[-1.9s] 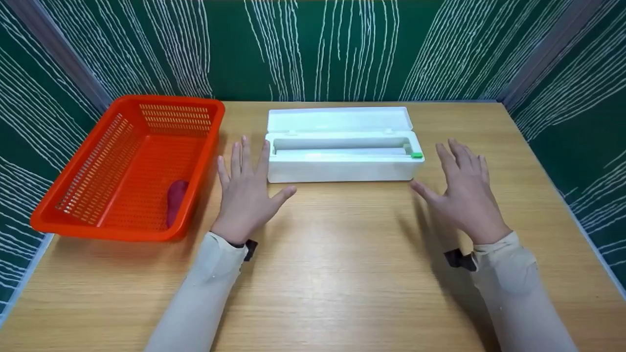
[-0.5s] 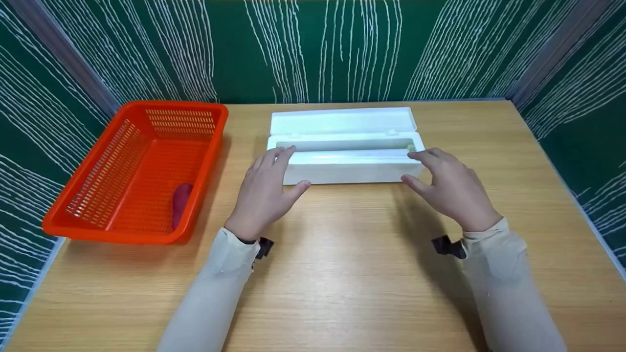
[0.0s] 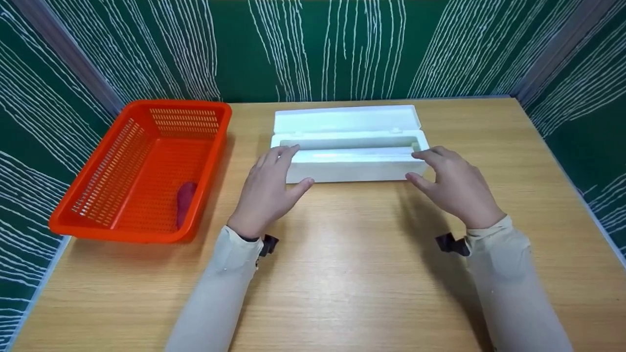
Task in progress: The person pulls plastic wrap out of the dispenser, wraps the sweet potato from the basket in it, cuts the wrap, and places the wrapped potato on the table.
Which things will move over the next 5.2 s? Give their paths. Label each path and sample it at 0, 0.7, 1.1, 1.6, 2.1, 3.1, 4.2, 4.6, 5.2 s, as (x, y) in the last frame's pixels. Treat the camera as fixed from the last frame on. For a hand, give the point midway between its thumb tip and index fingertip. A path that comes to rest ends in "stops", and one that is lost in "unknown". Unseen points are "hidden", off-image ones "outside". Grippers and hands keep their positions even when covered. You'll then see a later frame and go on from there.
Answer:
left hand: (318, 161) (317, 165) (320, 165) (317, 147) (321, 149) (318, 152) (317, 147) stops
right hand: (421, 165) (418, 143) (418, 147) (418, 155) (415, 154) (416, 145) (416, 144) stops

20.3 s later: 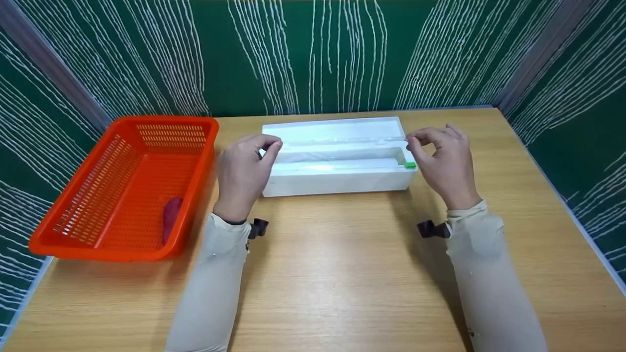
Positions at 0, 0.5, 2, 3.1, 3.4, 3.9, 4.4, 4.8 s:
right hand: (421, 135) (422, 134) (427, 128) (431, 126) stops

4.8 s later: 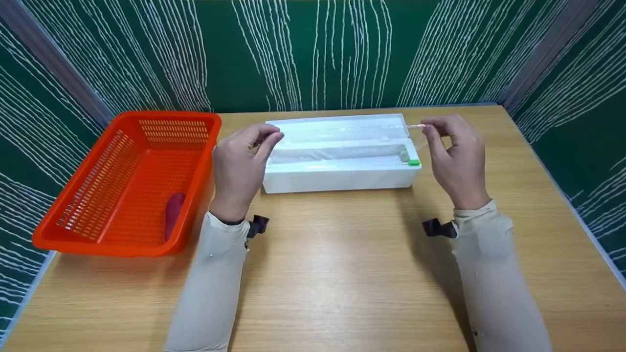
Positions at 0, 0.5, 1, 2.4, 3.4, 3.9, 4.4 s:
right hand: (437, 122) (439, 120) (439, 120) (444, 119) (449, 117) (449, 116) (451, 128)

